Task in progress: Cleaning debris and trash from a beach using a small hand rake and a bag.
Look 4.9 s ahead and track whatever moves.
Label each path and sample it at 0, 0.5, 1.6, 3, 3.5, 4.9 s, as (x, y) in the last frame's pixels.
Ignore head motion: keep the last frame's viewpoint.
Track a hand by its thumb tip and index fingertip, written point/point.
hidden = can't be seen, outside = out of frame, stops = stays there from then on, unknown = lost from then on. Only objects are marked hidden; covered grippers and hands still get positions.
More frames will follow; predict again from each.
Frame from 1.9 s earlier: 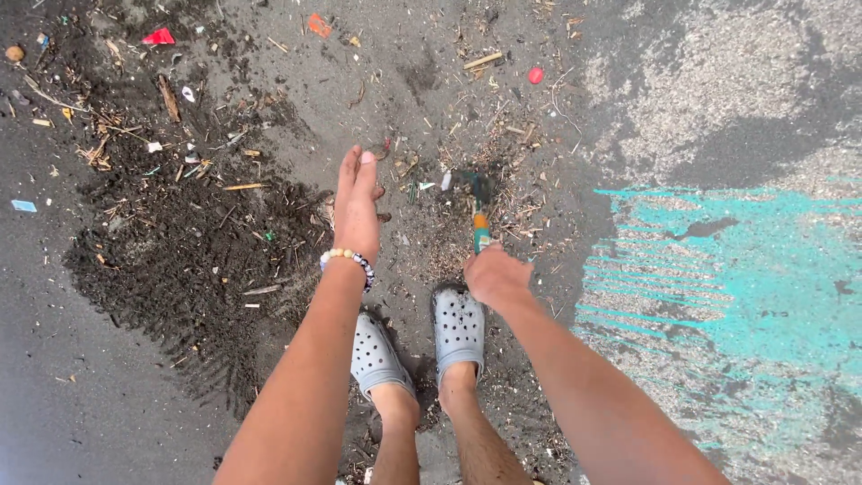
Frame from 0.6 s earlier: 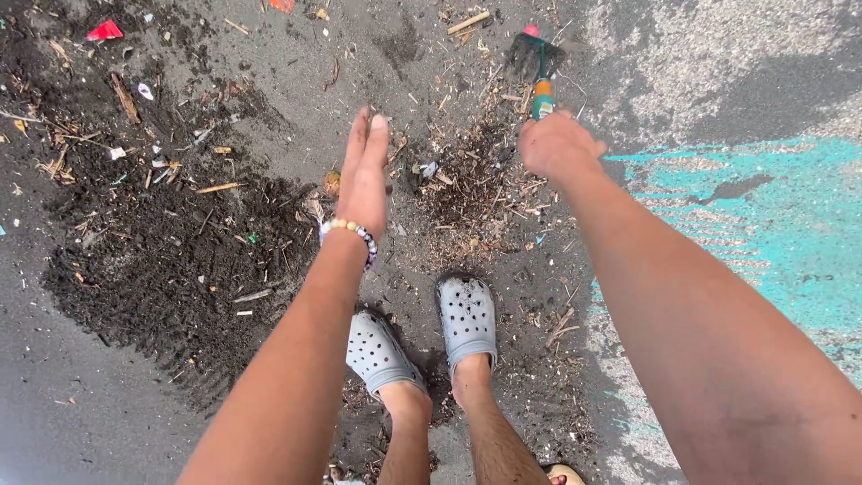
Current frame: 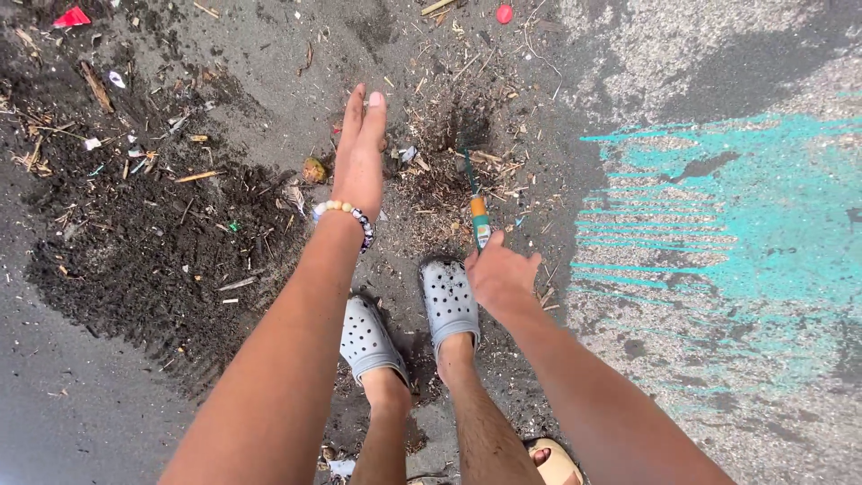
small green and orange hand rake: (477, 202) (436, 140) (336, 204) (363, 220) (496, 178) (530, 136)
clump of wet sand, twigs and litter: (448, 168) (463, 169) (463, 169) (463, 169) (466, 172) (484, 161)
small round yellow-green fruit: (314, 170) hidden (348, 177) (440, 177) (485, 157) hidden
left hand: (375, 94)/(358, 81) (381, 93)/(356, 70) (315, 100)/(290, 77) (407, 80)/(377, 50) (441, 39)/(411, 7) outside
right hand: (476, 252)/(497, 248) (444, 207)/(464, 201) (371, 255)/(383, 238) (397, 251)/(397, 228) (532, 212)/(541, 193) (543, 177)/(563, 192)

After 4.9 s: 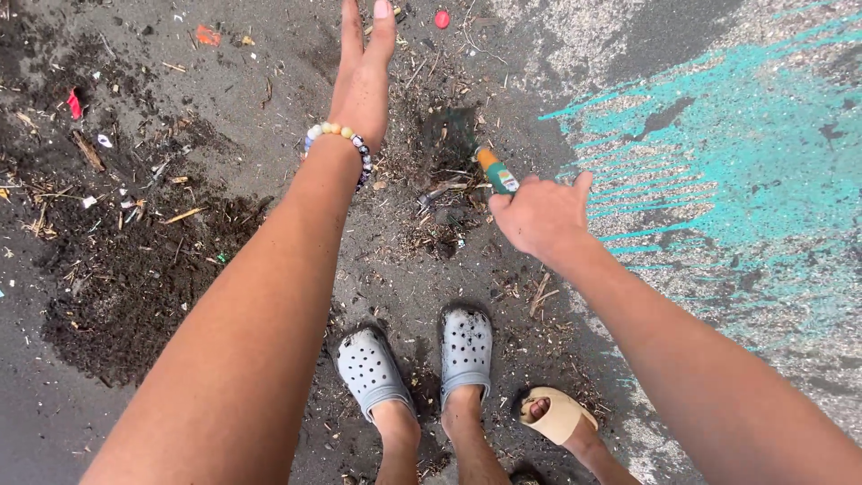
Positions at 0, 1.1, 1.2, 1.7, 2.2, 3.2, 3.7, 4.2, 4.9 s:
small green and orange hand rake: (485, 158) (502, 158) (505, 128) (467, 218) (350, 314) (360, 317) (360, 317) (360, 317) hidden
clump of wet sand, twigs and litter: (442, 189) (439, 197) (439, 197) (445, 198) (446, 216) (468, 220) (452, 225) (465, 241) hidden
left hand: (382, 14)/outside (389, 57)/(343, 29) (393, 62)/(359, 38) (396, 84)/(379, 76) (417, 114)/(400, 106) (461, 208)/(438, 187) (445, 208)/(441, 208) (456, 206)/(437, 206) unknown
right hand: (503, 196)/(531, 207) (479, 208)/(505, 213) (480, 183)/(506, 188) (462, 270)/(487, 274) (390, 353)/(407, 343) (476, 214)/(506, 202) (460, 212)/(460, 209) (485, 209)/(474, 212) unknown

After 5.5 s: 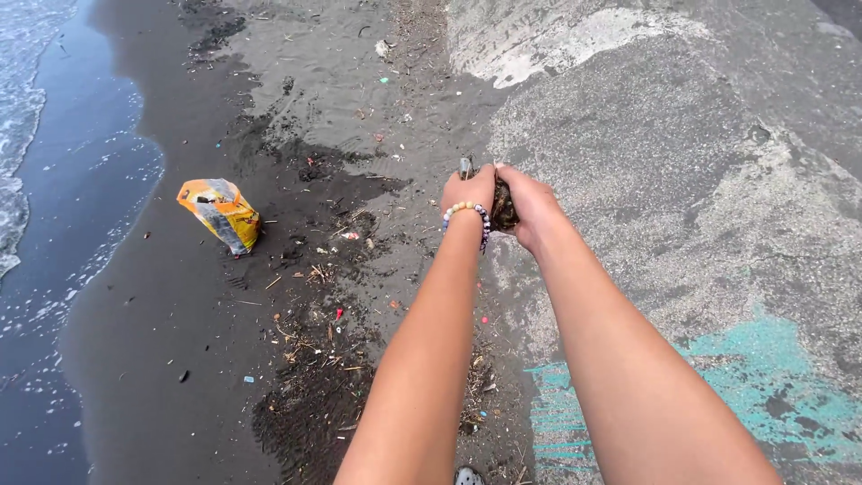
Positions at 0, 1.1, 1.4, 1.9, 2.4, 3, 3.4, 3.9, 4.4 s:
clump of wet sand, twigs and litter: (496, 202) (276, 217) (246, 215) (230, 224) (247, 246) (252, 264) (258, 275) stops
left hand: (491, 167)/(467, 180) (242, 192)/(238, 209) (208, 191)/(211, 209) (200, 207)/(206, 216) (214, 227)/(220, 234) (206, 248)/(223, 253) (205, 251)/(227, 262) (233, 206)/(257, 218) (280, 138)/(299, 158)
right hand: (501, 165)/(491, 178) (246, 187)/(248, 196) (213, 187)/(217, 195) (202, 196)/(203, 203) (215, 219)/(216, 223) (232, 232)/(235, 238) (240, 227)/(242, 240) (274, 179)/(290, 195) (333, 122)/(342, 139)

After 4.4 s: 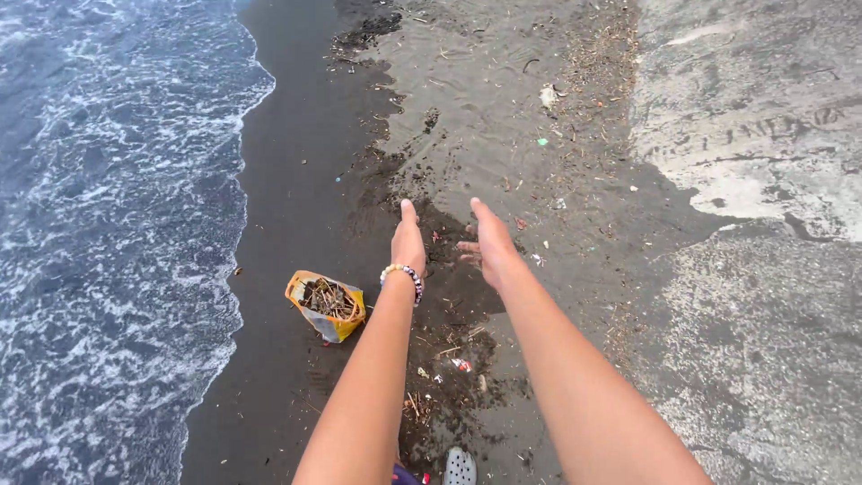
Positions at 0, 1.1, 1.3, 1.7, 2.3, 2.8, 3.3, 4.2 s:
small green and orange hand rake: hidden hidden (450, 477) (450, 477) (450, 477) (450, 477) (452, 461) (549, 421)
left hand: (406, 204)/(417, 219) (669, 387)/(630, 367) (673, 431)/(634, 406) (641, 421)/(607, 411) (575, 402)/(550, 404) (515, 419)/(498, 422) (490, 443)/(480, 435) (532, 412)/(530, 400)
right hand: (475, 204)/(474, 213) outside/(714, 454) outside outside (609, 463)/(590, 462) (505, 451)/(503, 455) (498, 451)/(496, 458) (559, 445)/(568, 450)

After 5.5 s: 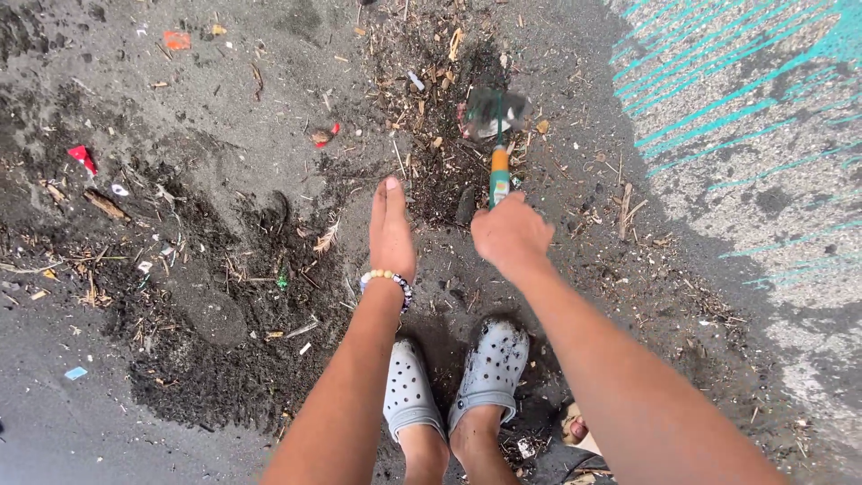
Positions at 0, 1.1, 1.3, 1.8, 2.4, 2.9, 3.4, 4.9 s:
small green and orange hand rake: (500, 159) (505, 235) (539, 204) (543, 216) (548, 141) (519, 227) (519, 243) (611, 340)
white plastic cup fragment: (511, 85) (511, 85) (549, 201) (547, 200) (434, 100) stops
left hand: (390, 179)/(386, 180) (384, 242)/(378, 234) (390, 262)/(384, 251) (433, 257)/(411, 251) (463, 230)/(419, 217) (500, 222)/(441, 195) (501, 232)/(458, 204) outside
right hand: (483, 213)/(510, 211) (543, 302)/(562, 283) (583, 282)/(617, 264) (530, 240)/(528, 263) (562, 204)/(591, 184) (529, 274)/(554, 252) (537, 283)/(545, 291) outside

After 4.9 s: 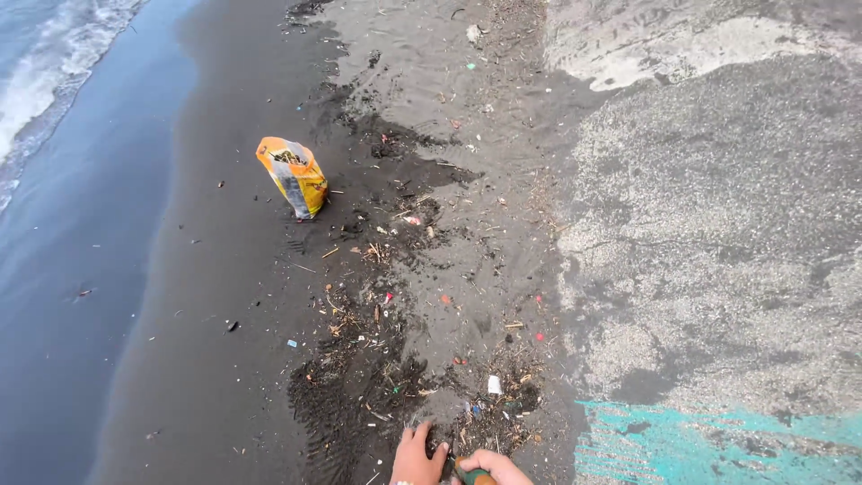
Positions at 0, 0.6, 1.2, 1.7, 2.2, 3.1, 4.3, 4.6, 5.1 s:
small green and orange hand rake: (471, 477) (364, 372) (278, 309) (287, 317) (298, 312) (316, 287) (301, 218) (304, 206) (320, 221)
left hand: (446, 446)/(430, 420) (340, 360)/(338, 356) (284, 334)/(284, 333) (265, 318)/(264, 324) (260, 320)/(264, 326) (280, 298)/(284, 309) (274, 244)/(276, 244) (276, 230)/(277, 232) (295, 249)/(299, 254)
right hand: (470, 466)/(464, 464) (359, 361)/(355, 387) (276, 304)/(285, 308) (285, 309)/(290, 313) (293, 305)/(290, 323) (312, 278)/(317, 284) (299, 212)/(302, 225) (302, 197)/(299, 214) (314, 228)/(321, 238)

